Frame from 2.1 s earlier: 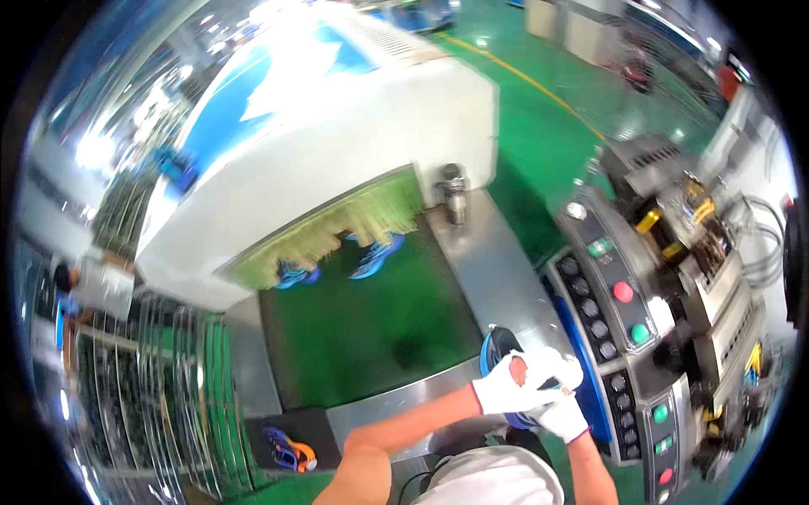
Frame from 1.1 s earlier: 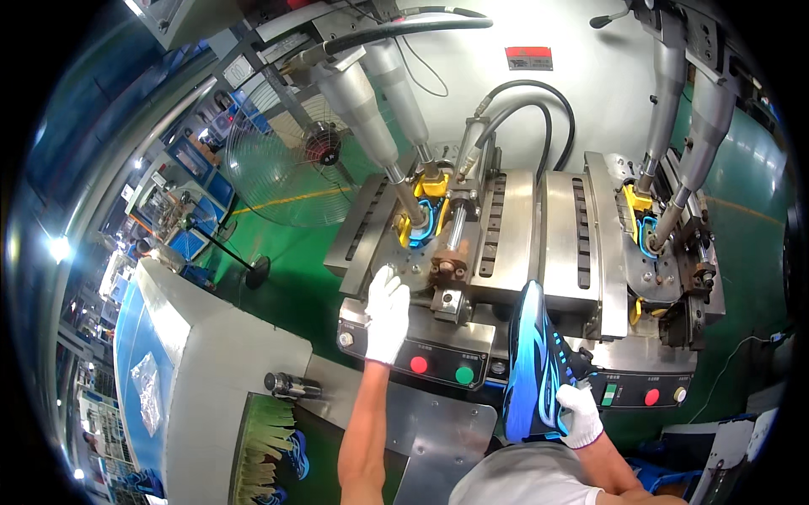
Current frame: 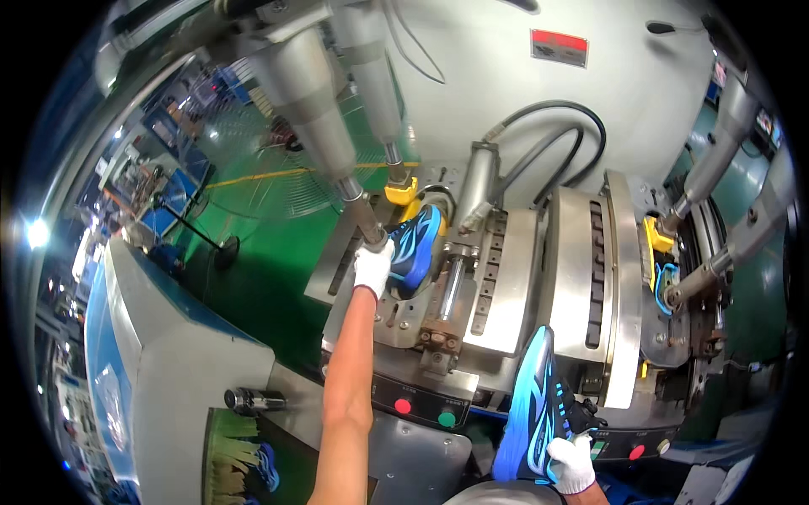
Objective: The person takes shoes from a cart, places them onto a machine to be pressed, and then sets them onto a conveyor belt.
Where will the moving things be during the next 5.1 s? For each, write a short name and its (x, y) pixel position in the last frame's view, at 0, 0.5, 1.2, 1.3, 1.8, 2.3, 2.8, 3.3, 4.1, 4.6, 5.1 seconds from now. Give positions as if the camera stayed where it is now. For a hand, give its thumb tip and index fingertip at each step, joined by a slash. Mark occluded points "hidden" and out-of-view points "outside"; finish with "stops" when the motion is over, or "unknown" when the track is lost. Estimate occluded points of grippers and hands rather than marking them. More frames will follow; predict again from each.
blue and black sneaker: (537, 410) (397, 257) (417, 249) (401, 241) (401, 241) (401, 241) (401, 241) (401, 241) (401, 241) (401, 241) hidden
blue and black sneaker: (412, 250) (335, 418) outside outside stops
blue and black sneaker: (666, 287) (666, 287) (666, 287) (666, 287) (666, 287) (666, 287) (666, 287) (666, 287) (645, 319) outside (409, 491)
blue and black sneaker: outside outside outside outside outside outside outside outside (696, 428) (616, 282) (642, 318)
left hand: (394, 242)/(381, 242) (315, 443)/(297, 424) outside outside outside outside outside (620, 406)/(618, 374) (626, 325)/(611, 309) outside (433, 502)/(403, 501)
right hand: (551, 443)/(553, 407) (399, 247)/(407, 240) (398, 243)/(403, 234) (395, 312)/(401, 267) (484, 403)/(473, 362) (450, 496)/(457, 464) outside outside/(625, 490) (676, 444)/(680, 433) (610, 273)/(614, 273) (545, 416)/(556, 384)

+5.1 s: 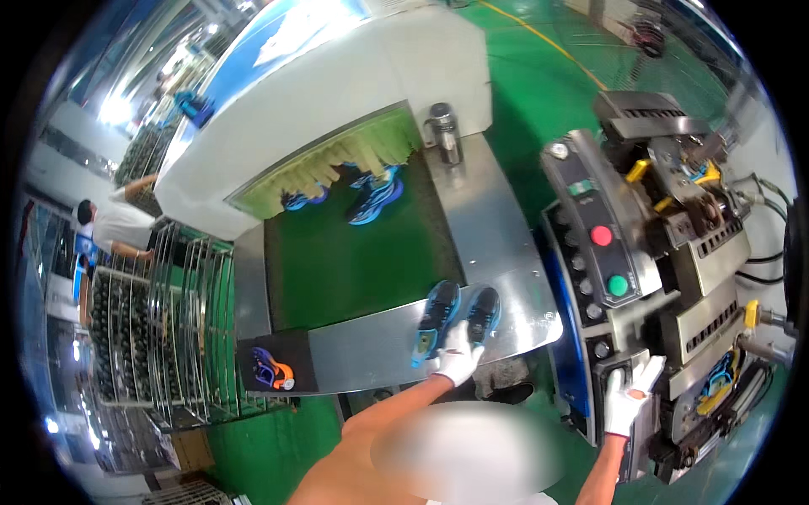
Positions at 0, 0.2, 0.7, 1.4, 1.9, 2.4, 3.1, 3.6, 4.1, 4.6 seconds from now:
blue and black sneaker: (436, 321) (436, 321) (459, 296) outside outside hidden hidden hidden hidden hidden
blue and black sneaker: (480, 318) (479, 322) (481, 308) outside outside hidden hidden hidden hidden hidden
blue and black sneaker: (375, 199) (375, 199) (375, 199) (375, 199) (375, 199) (375, 199) (383, 205) (454, 291) (675, 377) (700, 369)
left hand: (480, 348)/(463, 322) (472, 349)/(466, 321) (453, 322)/(445, 296) outside outside (464, 304)/(460, 294) (383, 210)/(380, 204) (475, 317)/(479, 305) (582, 263)/(592, 239) (632, 218)/(638, 196)
right hand: (639, 369)/(666, 357) (608, 378)/(637, 357) (480, 327)/(492, 327) outside outside (537, 464)/(549, 461) (535, 426)/(544, 430) (458, 334)/(473, 331) (636, 403)/(635, 381) (650, 401)/(653, 389)

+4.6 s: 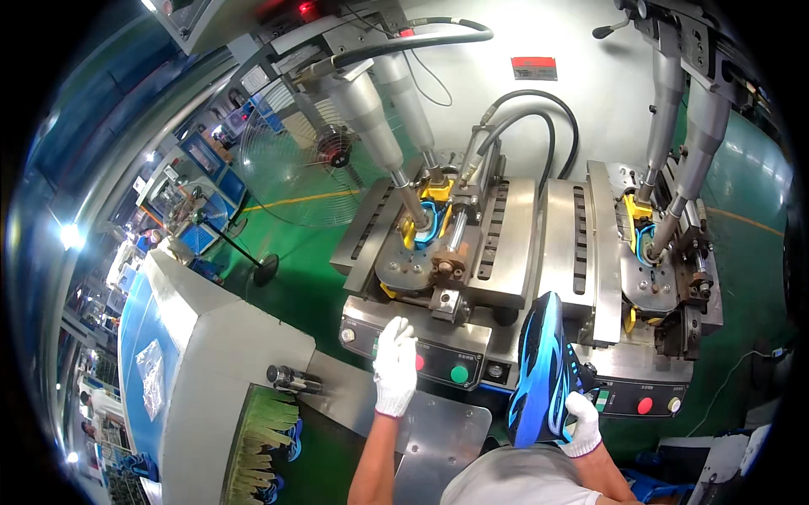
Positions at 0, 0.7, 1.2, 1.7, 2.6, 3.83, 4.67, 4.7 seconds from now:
blue and black sneaker: (427, 222) (439, 235) (442, 237) (352, 362) (397, 500) stops
blue and black sneaker: (646, 244) (646, 244) (646, 244) (646, 244) (646, 244) (646, 244) (646, 244) (643, 272)
blue and black sneaker: (546, 372) (538, 350) (530, 340) (417, 242) (425, 232) stops
blue and black sneaker: (266, 490) (266, 490) (266, 490) (266, 490) (266, 490) (338, 492) (648, 433) (650, 434)
left hand: (406, 341)/(397, 320) (434, 248)/(413, 237) (446, 230)/(422, 224) (362, 388)/(336, 374) (433, 499)/(415, 501) (354, 491)/(350, 485) (629, 297)/(615, 276) (633, 288)/(617, 269)
right hand: (568, 399)/(557, 393) (562, 387)/(559, 360) (553, 376)/(555, 351) (429, 234)/(438, 228) (434, 319)/(432, 281) outside/(405, 476) (635, 460)/(637, 464) (640, 459)/(641, 468)

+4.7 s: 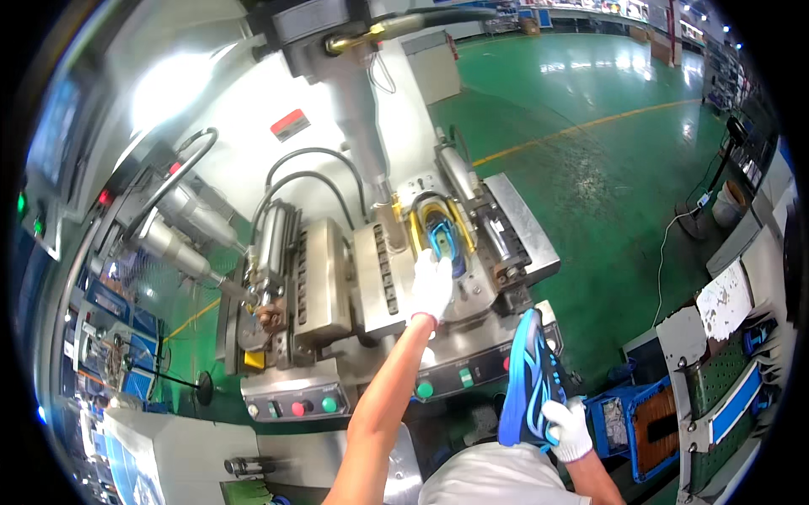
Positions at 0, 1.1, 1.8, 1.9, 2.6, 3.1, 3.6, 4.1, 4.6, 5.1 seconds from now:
blue and black sneaker: outside outside outside outside (375, 488) (616, 439) (745, 341) hidden hidden hidden
blue and black sneaker: (444, 242) (381, 481) (386, 494) (386, 494) (395, 490) (664, 469) (742, 415) hidden hidden hidden
blue and black sneaker: (531, 381) (443, 236) (455, 215) stops
left hand: (446, 261)/(428, 252) (383, 501)/(364, 498) outside outside (390, 504)/(371, 497) (599, 470)/(600, 433) (739, 354)/(739, 321) (391, 478)/(388, 481) outside outside
right hand: (544, 406)/(553, 413) (439, 240)/(448, 234) (436, 399)/(410, 369) (436, 412)/(410, 381) (402, 495)/(406, 484) (650, 482)/(667, 469) (747, 407)/(758, 411) (563, 428)/(567, 410) (534, 435)/(544, 422) (384, 503)/(387, 476)

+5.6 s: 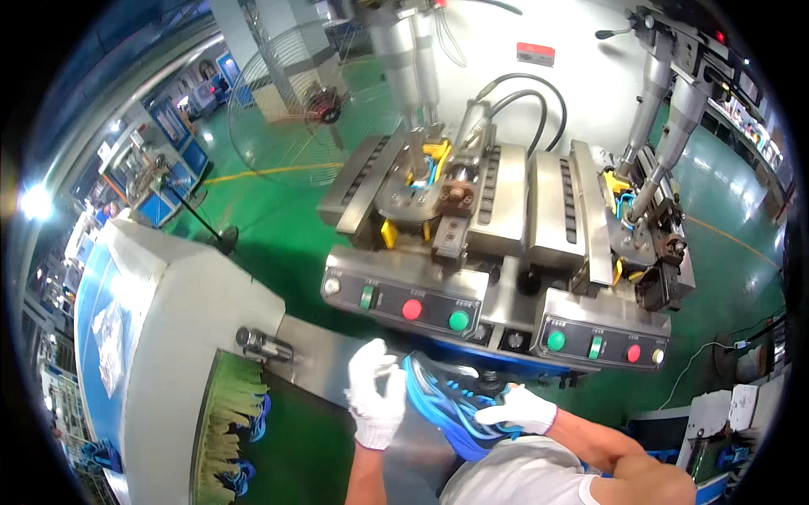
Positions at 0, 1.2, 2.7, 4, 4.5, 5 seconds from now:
blue and black sneaker: (423, 170) (423, 170) (383, 433) (408, 458) stops
blue and black sneaker: (458, 407) (548, 294) (443, 204) (427, 177) stops
blue and black sneaker: (236, 477) (236, 477) (236, 477) (238, 485) (287, 481) (525, 447)
left hand: (398, 373)/(380, 347) (412, 218)/(400, 200) (395, 451)/(370, 451) (241, 481)/(229, 483) (309, 473)/(303, 467) (516, 404)/(521, 376)
right hand: (475, 420)/(472, 403) (564, 336)/(547, 311) (434, 203)/(437, 198) (504, 372)/(498, 333) (406, 473)/(401, 436) (511, 435)/(524, 417)

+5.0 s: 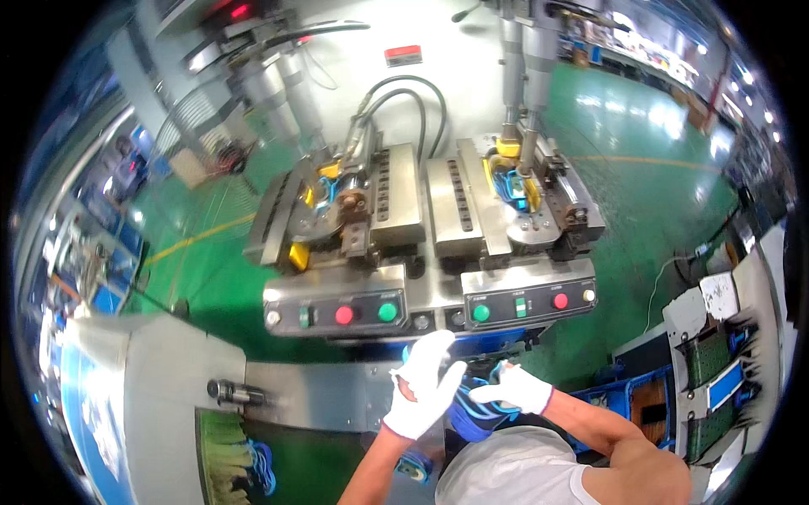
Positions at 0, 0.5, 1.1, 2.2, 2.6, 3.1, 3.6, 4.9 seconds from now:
blue and black sneaker: (412, 465) (412, 465) (412, 465) (412, 465) (395, 436) (436, 403) (660, 374) hidden
blue and black sneaker: (511, 187) (516, 186) (514, 198) (395, 424) (397, 412) (472, 403) (704, 415) hidden
blue and black sneaker: (478, 401) (621, 245) (602, 195) (483, 221) (483, 221) hidden hidden hidden
left hand: (457, 366)/(450, 338) (515, 196)/(492, 188) (497, 212)/(485, 207) (428, 428)/(398, 435) (427, 444)/(404, 449) (452, 427)/(419, 412) (638, 404)/(632, 388) (274, 474)/(260, 480)
right hand: (471, 399)/(482, 381) (594, 318)/(591, 329) (588, 267)/(588, 266) (480, 321)/(467, 285) (416, 431)/(411, 401) (487, 408)/(490, 384) (691, 427)/(704, 423) (544, 384)/(548, 368)

